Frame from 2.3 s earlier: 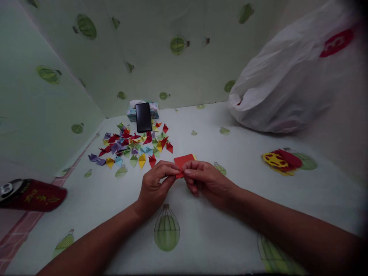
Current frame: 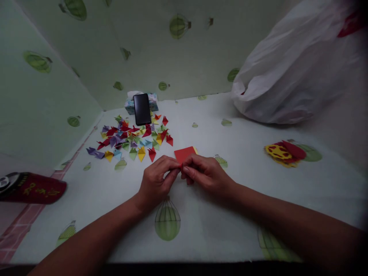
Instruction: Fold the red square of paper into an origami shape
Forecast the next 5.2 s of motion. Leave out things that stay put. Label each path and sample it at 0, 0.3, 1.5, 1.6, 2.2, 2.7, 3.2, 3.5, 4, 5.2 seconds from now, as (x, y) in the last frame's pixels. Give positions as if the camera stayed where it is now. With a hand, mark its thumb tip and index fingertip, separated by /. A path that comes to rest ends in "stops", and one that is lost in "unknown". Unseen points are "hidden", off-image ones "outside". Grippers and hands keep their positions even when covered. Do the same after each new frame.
left hand: (178, 167)/(181, 169) (178, 167)/(182, 170) (176, 166)/(180, 167) (177, 167)/(180, 167) (176, 166)/(179, 167) (177, 168)/(181, 171) (177, 167)/(180, 171) (177, 167)/(180, 170) (175, 167)/(178, 166) (177, 171)/(190, 167)
right hand: (183, 169)/(185, 175) (184, 170)/(186, 176) (184, 166)/(183, 171) (185, 167)/(184, 173) (187, 164)/(189, 170) (188, 161)/(193, 165) (186, 163)/(187, 162) (184, 166)/(185, 172) (186, 164)/(191, 169) (186, 162)/(193, 166)

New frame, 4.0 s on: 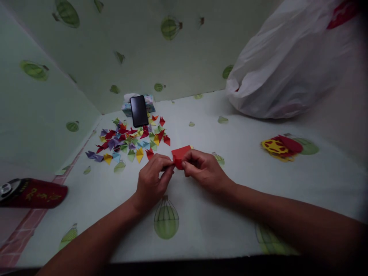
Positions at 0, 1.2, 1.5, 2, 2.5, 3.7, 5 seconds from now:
folded red origami paper: (179, 163) (181, 161) (180, 162) (176, 168) (180, 174) (181, 178) (181, 177)
left hand: (171, 167)/(174, 166) (173, 171)/(186, 166) (171, 164)/(175, 160) (174, 162)/(171, 158) (177, 166)/(173, 165) (181, 175)/(180, 161) (180, 169)/(176, 169)
right hand: (182, 163)/(187, 168) (181, 161)/(189, 164) (185, 165)/(191, 168) (179, 162)/(186, 174) (176, 166)/(183, 170) (179, 173)/(180, 173) (179, 170)/(182, 172)

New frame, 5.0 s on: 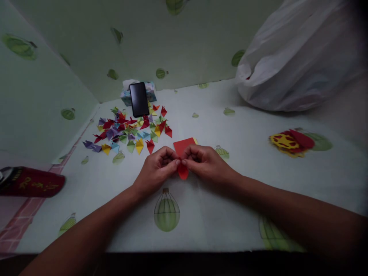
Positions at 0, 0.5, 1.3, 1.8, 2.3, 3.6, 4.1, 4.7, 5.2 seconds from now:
folded red origami paper: (183, 170) (183, 171) (180, 170) (179, 164) (178, 158) (181, 162) (182, 163) stops
left hand: (182, 161)/(178, 161) (180, 161)/(179, 163) (173, 158)/(174, 162) (172, 157)/(172, 161) (172, 159)/(170, 155) (185, 169)/(177, 160) (179, 154)/(180, 159) (183, 158)/(182, 159) (185, 162)/(181, 160)
right hand: (181, 162)/(184, 165) (180, 163)/(184, 166) (176, 166)/(181, 166) (176, 165)/(182, 162) (181, 160)/(181, 150) (180, 161)/(183, 163) stops

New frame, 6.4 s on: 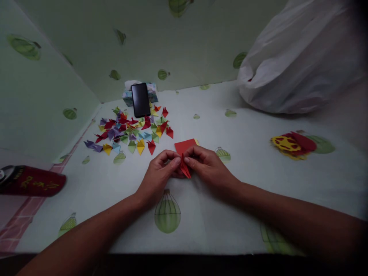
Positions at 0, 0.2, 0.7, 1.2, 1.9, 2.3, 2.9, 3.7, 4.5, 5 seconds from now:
left hand: (182, 158)/(181, 159) (183, 159)/(181, 160) (185, 160)/(181, 161) (183, 160)/(181, 160) (179, 161)/(178, 162) (178, 164)/(180, 162) (179, 162)/(181, 163) (179, 164)/(180, 164) (184, 162)/(182, 162) (183, 162)/(180, 164)
right hand: (184, 159)/(186, 163) (184, 159)/(186, 163) (183, 160)/(186, 164) (183, 161)/(186, 165) (180, 167)/(184, 166) (180, 167)/(185, 165) (181, 168)/(184, 168) (179, 170)/(184, 168) (182, 165)/(187, 168) (181, 166)/(185, 169)

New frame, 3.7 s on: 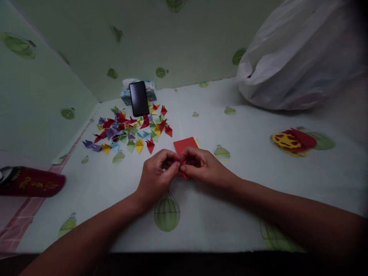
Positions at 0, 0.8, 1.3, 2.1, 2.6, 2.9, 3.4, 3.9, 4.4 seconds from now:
left hand: (178, 163)/(179, 163) (183, 161)/(181, 161) (182, 161)/(179, 163) (178, 156)/(179, 163) (180, 155)/(182, 160) (180, 155)/(182, 159) (182, 157)/(182, 160) stops
right hand: (178, 168)/(183, 167) (180, 164)/(186, 167) (180, 165)/(184, 168) (180, 162)/(185, 167) (183, 157)/(188, 163) stops

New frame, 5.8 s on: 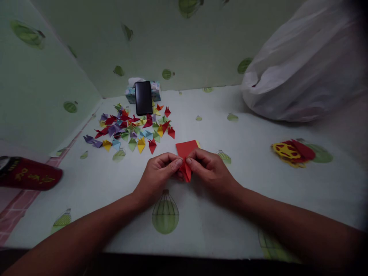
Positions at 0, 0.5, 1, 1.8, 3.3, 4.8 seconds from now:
folded red origami paper: (186, 171) (185, 172) (184, 174) (184, 178) (188, 159) (188, 163)
left hand: (185, 160)/(184, 166) (186, 161)/(183, 168) (185, 163)/(182, 166) (186, 168)/(183, 170) (185, 164)/(181, 163) (181, 165)/(181, 168)
right hand: (187, 160)/(191, 170) (187, 160)/(190, 172) (187, 161)/(192, 172) (185, 163)/(190, 171) (194, 149)/(196, 157) (192, 152)/(193, 160)

